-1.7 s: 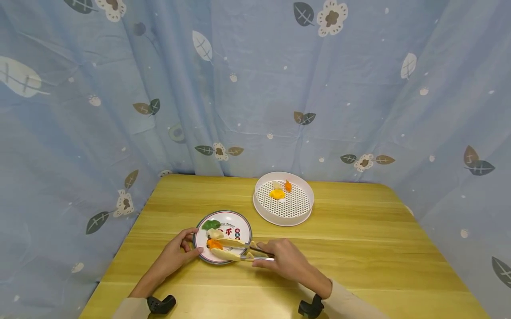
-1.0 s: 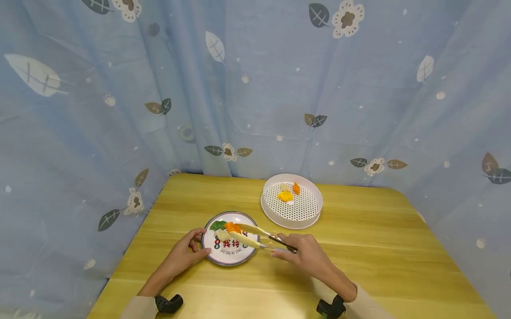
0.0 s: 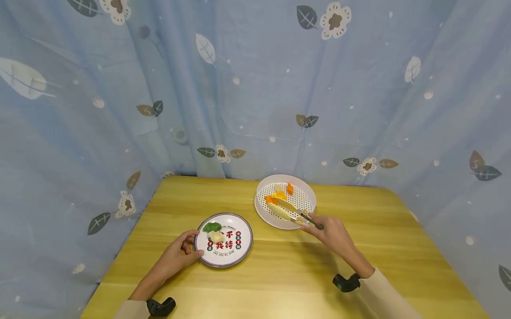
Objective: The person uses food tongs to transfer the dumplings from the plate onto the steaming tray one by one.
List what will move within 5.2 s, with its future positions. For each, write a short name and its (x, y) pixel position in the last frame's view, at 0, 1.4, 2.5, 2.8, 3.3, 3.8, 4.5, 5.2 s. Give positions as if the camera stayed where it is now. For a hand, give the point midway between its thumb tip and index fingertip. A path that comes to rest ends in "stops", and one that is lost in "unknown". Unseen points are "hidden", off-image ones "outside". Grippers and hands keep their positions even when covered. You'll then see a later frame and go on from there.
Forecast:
metal food tongs with yellow tips: (295, 214) (283, 203) (273, 211) (268, 221) (259, 233) (252, 242) (246, 245) (246, 245)
right hand: (302, 222) (287, 208) (280, 217) (272, 227) (265, 242) (257, 248) (250, 249) (250, 249)

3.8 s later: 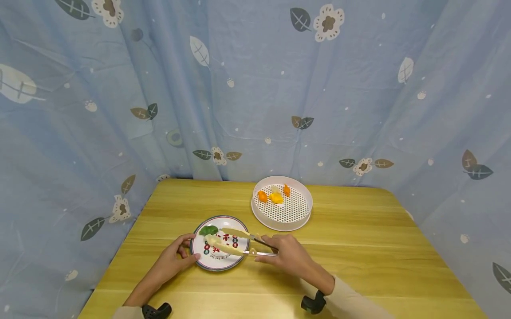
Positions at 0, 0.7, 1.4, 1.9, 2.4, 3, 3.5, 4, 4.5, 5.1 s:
metal food tongs with yellow tips: (248, 245) (243, 248) (242, 247) (251, 240) (266, 234) (290, 223) (306, 215) (309, 211) (307, 209) (306, 208)
white dumpling: (212, 239) (212, 239) (214, 238) (223, 230) (239, 221) (265, 207) (284, 199) (291, 198) stops
right hand: (254, 250) (247, 251) (246, 252) (256, 248) (271, 238) (295, 229) (311, 223) stops

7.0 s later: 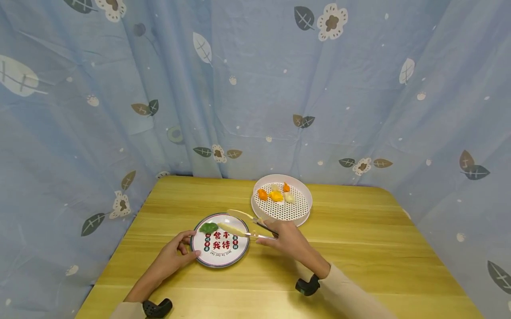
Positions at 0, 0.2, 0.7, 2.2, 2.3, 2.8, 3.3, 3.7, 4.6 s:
metal food tongs with yellow tips: (251, 227) (248, 231) (238, 233) (248, 229) (251, 229) (265, 223) (285, 218) (294, 214) (295, 212)
green dumpling: (208, 228) (208, 228) (208, 228) (223, 218) (225, 218) (239, 211) (261, 201) (273, 199) (278, 203)
right hand: (256, 234) (252, 236) (244, 237) (253, 235) (255, 235) (269, 228) (290, 221) (299, 220) (300, 218)

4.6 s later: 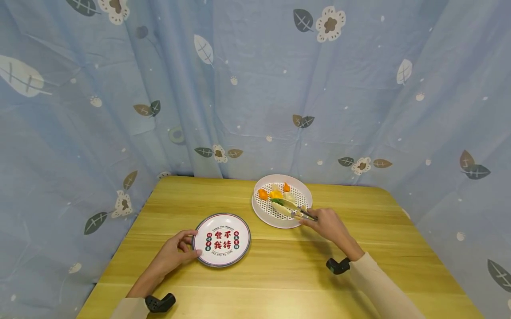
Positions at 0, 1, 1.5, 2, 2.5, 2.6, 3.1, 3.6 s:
metal food tongs with yellow tips: (295, 211) (297, 209) (291, 213) (276, 228) (265, 242) (262, 243) (260, 247) (263, 248)
right hand: (300, 217) (302, 213) (295, 218) (280, 234) (272, 252) (272, 255) stops

